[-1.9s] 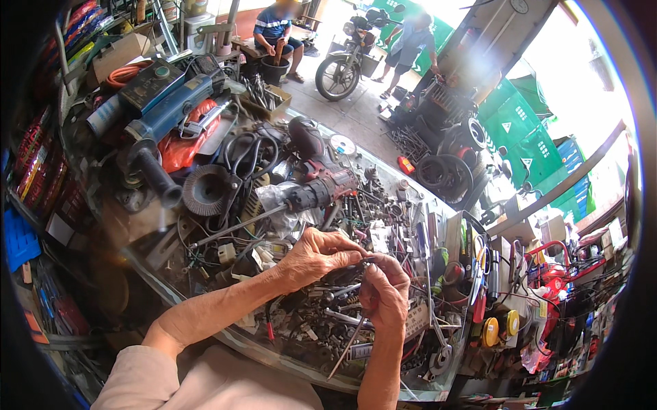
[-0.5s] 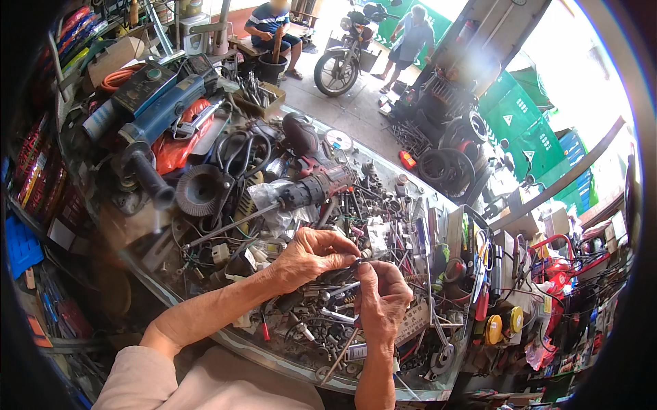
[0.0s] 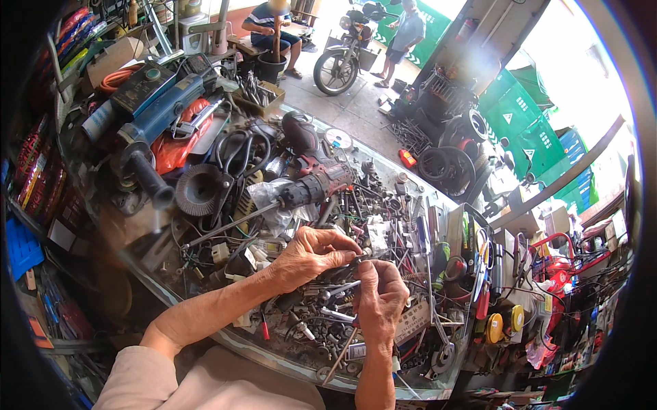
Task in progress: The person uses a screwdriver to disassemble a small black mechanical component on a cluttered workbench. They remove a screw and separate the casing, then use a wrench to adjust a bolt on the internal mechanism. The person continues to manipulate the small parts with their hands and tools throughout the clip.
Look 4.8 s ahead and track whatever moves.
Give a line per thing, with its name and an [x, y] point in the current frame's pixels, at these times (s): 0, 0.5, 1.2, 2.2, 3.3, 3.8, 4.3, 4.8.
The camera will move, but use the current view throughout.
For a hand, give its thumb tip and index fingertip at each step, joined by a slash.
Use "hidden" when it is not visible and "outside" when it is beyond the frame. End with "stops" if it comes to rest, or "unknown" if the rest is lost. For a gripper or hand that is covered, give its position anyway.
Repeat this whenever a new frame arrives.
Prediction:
long red-handled screwdriver: [354, 333] [353, 334] [356, 336] [364, 333] [365, 345] [360, 343] stops
small black mechanical component: [359, 259] [358, 261] [356, 263] [363, 265] [370, 279] [371, 273] [366, 273] [364, 273]
left hand: [352, 255]/[359, 251] [351, 257]/[359, 254] [353, 256]/[357, 255] [355, 264]/[361, 257] [360, 279]/[365, 271] [364, 268]/[369, 264] [359, 273]/[367, 264] [358, 270]/[367, 262]
right hand: [366, 263]/[361, 271] [359, 264]/[359, 273] [355, 269]/[357, 275] [368, 268]/[369, 268] [373, 285]/[372, 281] [373, 280]/[374, 277] [369, 279]/[369, 276] [367, 279]/[367, 277]

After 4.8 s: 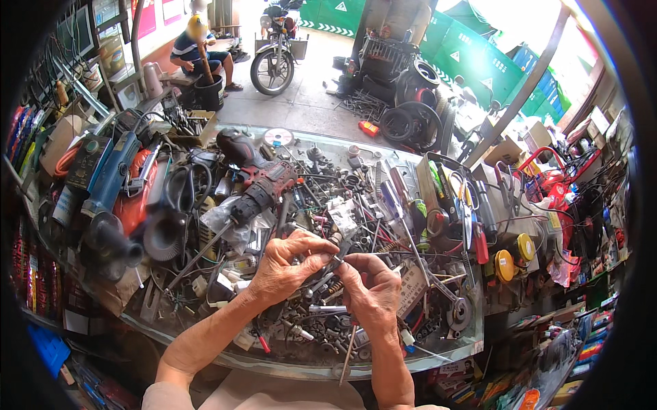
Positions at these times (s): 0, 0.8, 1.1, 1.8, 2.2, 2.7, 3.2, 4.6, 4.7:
long red-handled screwdriver: [354, 331] [354, 331] [354, 331] [355, 331] [354, 331] [346, 327] [339, 319] [440, 310] [442, 302]
small black mechanical component: [336, 260] [338, 261] [337, 262] [339, 263] [341, 263] [331, 254] [313, 236] [320, 239] [319, 239]
left hand: [328, 260]/[335, 249] [330, 263]/[335, 250] [330, 263]/[335, 251] [331, 267]/[336, 255] [331, 268]/[335, 257] [325, 257]/[328, 245] [306, 235]/[311, 231] [312, 239]/[317, 232] [313, 239]/[317, 232]
right hand: [340, 266]/[341, 263] [342, 266]/[341, 264] [342, 266]/[341, 264] [349, 262]/[340, 271] [354, 257]/[342, 280] [337, 254]/[336, 258] [318, 234]/[324, 241] [481, 291]/[482, 299] [524, 299]/[512, 303]

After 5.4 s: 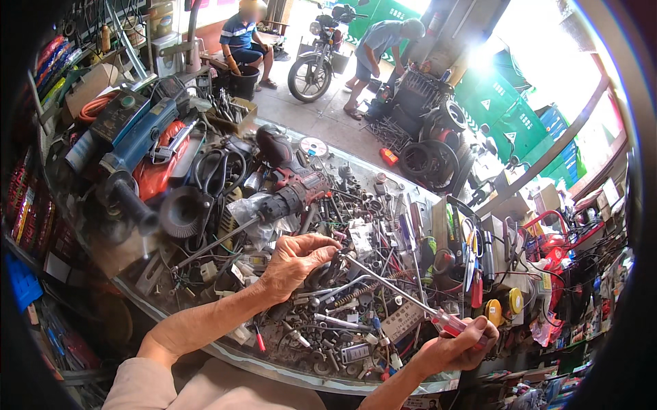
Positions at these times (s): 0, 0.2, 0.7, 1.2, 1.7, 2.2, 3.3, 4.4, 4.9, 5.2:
long red-handled screwdriver: [421, 304] [419, 303] [415, 305] [414, 297] [411, 301] [420, 291] [415, 297] [399, 314] stops
right hand: [487, 320]/[474, 325] [487, 318]/[472, 325] [480, 321]/[470, 324] [456, 314]/[472, 310] [453, 317]/[469, 313] [458, 306]/[475, 301] [436, 315]/[474, 304] [430, 339]/[447, 334] [434, 339]/[448, 336] [433, 344]/[450, 340]

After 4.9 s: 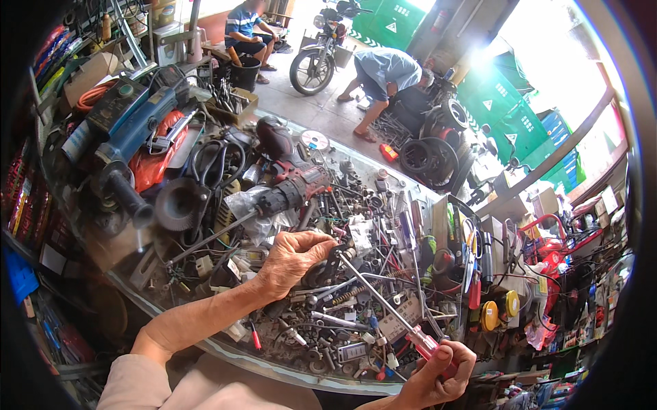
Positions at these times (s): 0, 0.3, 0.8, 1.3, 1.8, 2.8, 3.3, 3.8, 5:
long red-handled screwdriver: [400, 319] [400, 318] [397, 320] [399, 323] [398, 321] [393, 323] [393, 323] [390, 320] [390, 327]
right hand: [433, 342]/[447, 339] [432, 347]/[449, 343] [424, 348]/[444, 345] [428, 351]/[455, 340] [423, 348]/[454, 337] [428, 347]/[439, 347] [425, 349]/[441, 344] [420, 344]/[452, 334] [405, 359]/[440, 352]

